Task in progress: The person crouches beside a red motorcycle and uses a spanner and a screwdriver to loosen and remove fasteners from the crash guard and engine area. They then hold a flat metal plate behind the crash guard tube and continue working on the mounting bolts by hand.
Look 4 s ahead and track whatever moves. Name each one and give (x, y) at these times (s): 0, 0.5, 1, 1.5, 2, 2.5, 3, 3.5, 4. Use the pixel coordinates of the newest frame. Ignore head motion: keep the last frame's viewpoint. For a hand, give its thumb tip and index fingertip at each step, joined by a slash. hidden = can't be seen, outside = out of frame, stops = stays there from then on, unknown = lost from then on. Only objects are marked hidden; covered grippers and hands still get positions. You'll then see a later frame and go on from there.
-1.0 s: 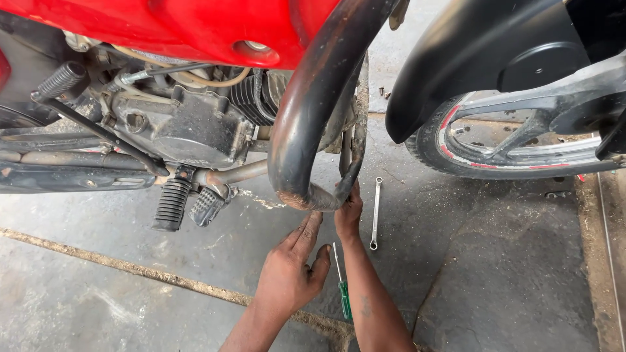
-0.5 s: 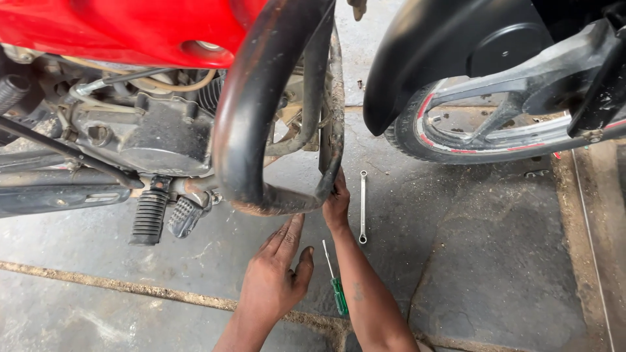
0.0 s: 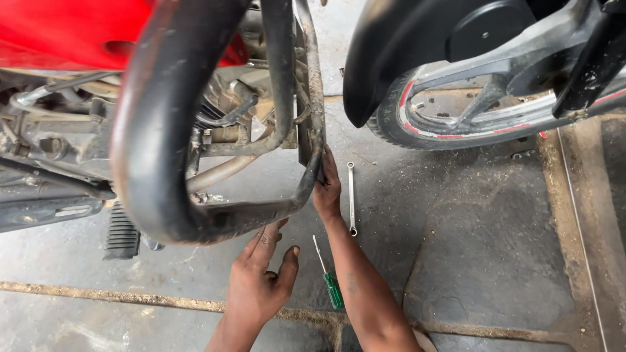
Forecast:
flat gray metal plate: (304, 127) (307, 132) (306, 132) (305, 131) (304, 132) (300, 131) (309, 140) (311, 140) (310, 149)

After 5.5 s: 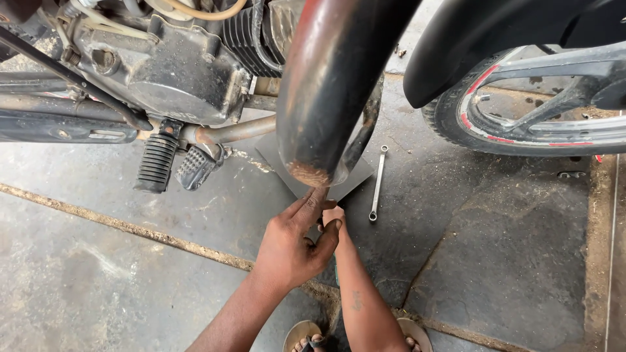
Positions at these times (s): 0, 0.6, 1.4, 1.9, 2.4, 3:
flat gray metal plate: (318, 166) (317, 169) (316, 170) (316, 169) (316, 163) (341, 143)
left hand: (334, 225)/(325, 177) (335, 226)/(326, 180) (334, 229)/(325, 179) (336, 229)/(326, 181) (334, 228)/(324, 181) (320, 211)/(320, 187)
right hand: (321, 196)/(320, 212) (325, 203)/(321, 210) (320, 203)/(318, 213) (319, 201)/(318, 213) (313, 203)/(316, 215) (325, 177)/(323, 186)

